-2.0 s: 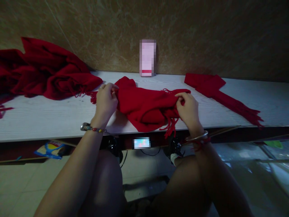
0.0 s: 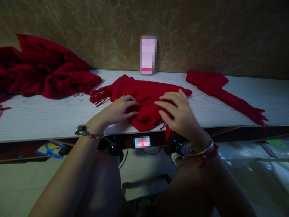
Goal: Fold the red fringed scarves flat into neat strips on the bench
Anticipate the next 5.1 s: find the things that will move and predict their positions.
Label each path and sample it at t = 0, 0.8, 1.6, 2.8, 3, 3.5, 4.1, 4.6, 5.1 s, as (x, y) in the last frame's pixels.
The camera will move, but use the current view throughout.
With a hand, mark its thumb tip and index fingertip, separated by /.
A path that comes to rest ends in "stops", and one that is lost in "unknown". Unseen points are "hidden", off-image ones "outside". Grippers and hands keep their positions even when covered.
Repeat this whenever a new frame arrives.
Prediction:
red fringed scarf: (147, 102) (151, 99) (149, 102) (151, 99) (150, 100) (150, 101) (150, 101) (148, 97) (155, 96)
left hand: (137, 112)/(139, 108) (110, 87)/(115, 85) (137, 110)/(140, 106) (128, 98)/(132, 95) (138, 105)/(137, 100) (137, 108)/(138, 106) (134, 101)/(137, 101) (117, 89)/(120, 88) (143, 103)/(147, 95)
right hand: (163, 110)/(153, 105) (198, 88)/(195, 93) (158, 118)/(155, 115) (184, 101)/(173, 95) (173, 113)/(159, 111) (161, 120)/(157, 117) (161, 119)/(157, 117) (173, 101)/(169, 102) (184, 93)/(181, 94)

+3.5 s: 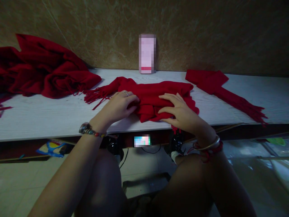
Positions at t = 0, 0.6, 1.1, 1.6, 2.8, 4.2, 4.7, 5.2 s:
red fringed scarf: (149, 99) (149, 99) (147, 95) (154, 95) (155, 94) (154, 101) (152, 100) (152, 98)
left hand: (136, 107)/(138, 104) (133, 100)/(136, 99) (116, 88)/(119, 86) (142, 102)/(146, 94) (139, 93)/(142, 92) (145, 103)/(146, 103) (133, 89)/(134, 90) (128, 85)/(130, 87)
right hand: (160, 118)/(156, 115) (160, 117)/(156, 115) (171, 98)/(168, 100) (183, 90)/(180, 91) (187, 88)/(186, 91) (189, 93)/(186, 90) (172, 104)/(166, 102) (183, 92)/(177, 89)

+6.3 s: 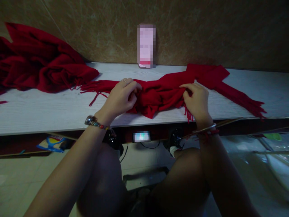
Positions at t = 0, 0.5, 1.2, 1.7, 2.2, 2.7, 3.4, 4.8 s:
red fringed scarf: (153, 96) (154, 96) (154, 92) (151, 90) (152, 95) (152, 94) (155, 91) (149, 93)
left hand: (134, 94)/(140, 91) (142, 95)/(144, 92) (132, 86)/(135, 85) (118, 79)/(122, 77) (135, 88)/(139, 83) (132, 87)/(135, 87) (132, 88)/(142, 81) (136, 88)/(140, 89)
right hand: (185, 91)/(177, 88) (172, 107)/(162, 95) (178, 91)/(176, 93) (196, 80)/(193, 82) (179, 94)/(176, 94) (180, 90)/(176, 90) (186, 86)/(184, 83) (165, 92)/(160, 90)

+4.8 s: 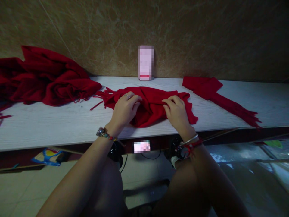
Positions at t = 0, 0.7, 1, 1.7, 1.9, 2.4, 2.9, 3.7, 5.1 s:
red fringed scarf: (150, 105) (148, 104) (148, 105) (150, 104) (156, 108) (160, 108) (162, 109) (161, 108) (158, 110)
left hand: (137, 102)/(141, 102) (119, 99)/(125, 98) (123, 103)/(132, 97) (119, 91)/(121, 92) (122, 91)/(121, 94) (157, 120)/(160, 112) (155, 110)/(157, 113) (157, 114)/(158, 106) (148, 113)/(151, 110)
right hand: (165, 104)/(160, 102) (174, 102)/(171, 103) (173, 103)/(169, 101) (187, 97)/(183, 96) (194, 95)/(189, 94) (178, 101)/(175, 101) (183, 100)/(180, 101) (175, 102)/(171, 102) (166, 114)/(164, 105)

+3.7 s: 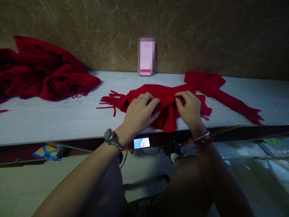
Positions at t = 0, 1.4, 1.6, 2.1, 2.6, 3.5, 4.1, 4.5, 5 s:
red fringed scarf: (162, 104) (158, 106) (158, 106) (156, 103) (153, 100) (147, 98) stops
left hand: (157, 110)/(158, 102) (148, 109)/(151, 106) (147, 104)/(149, 105) (138, 97)/(142, 99) (126, 95)/(130, 96) (114, 90)/(117, 84) (125, 93)/(121, 83) (126, 99)/(119, 93) (123, 96)/(118, 100)
right hand: (176, 99)/(172, 99) (167, 110)/(165, 101) (171, 111)/(167, 106) (182, 103)/(179, 103) (180, 102)/(176, 100) (175, 102)/(171, 103) (165, 107)/(163, 104) (168, 105)/(164, 106) (167, 108)/(165, 106)

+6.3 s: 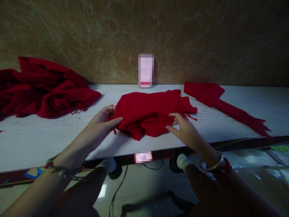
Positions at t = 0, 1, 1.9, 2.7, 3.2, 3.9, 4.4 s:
left hand: (124, 119)/(118, 112) (127, 126)/(125, 113) (123, 127)/(120, 107) (114, 102)/(108, 97) (135, 136)/(143, 128) (135, 119)/(141, 119) (136, 128)/(141, 127)
right hand: (168, 126)/(166, 118) (173, 112)/(174, 111) (157, 131)/(157, 130) (179, 120)/(172, 116) (173, 129)/(164, 124) (169, 119)/(160, 112) (161, 126)/(154, 127)

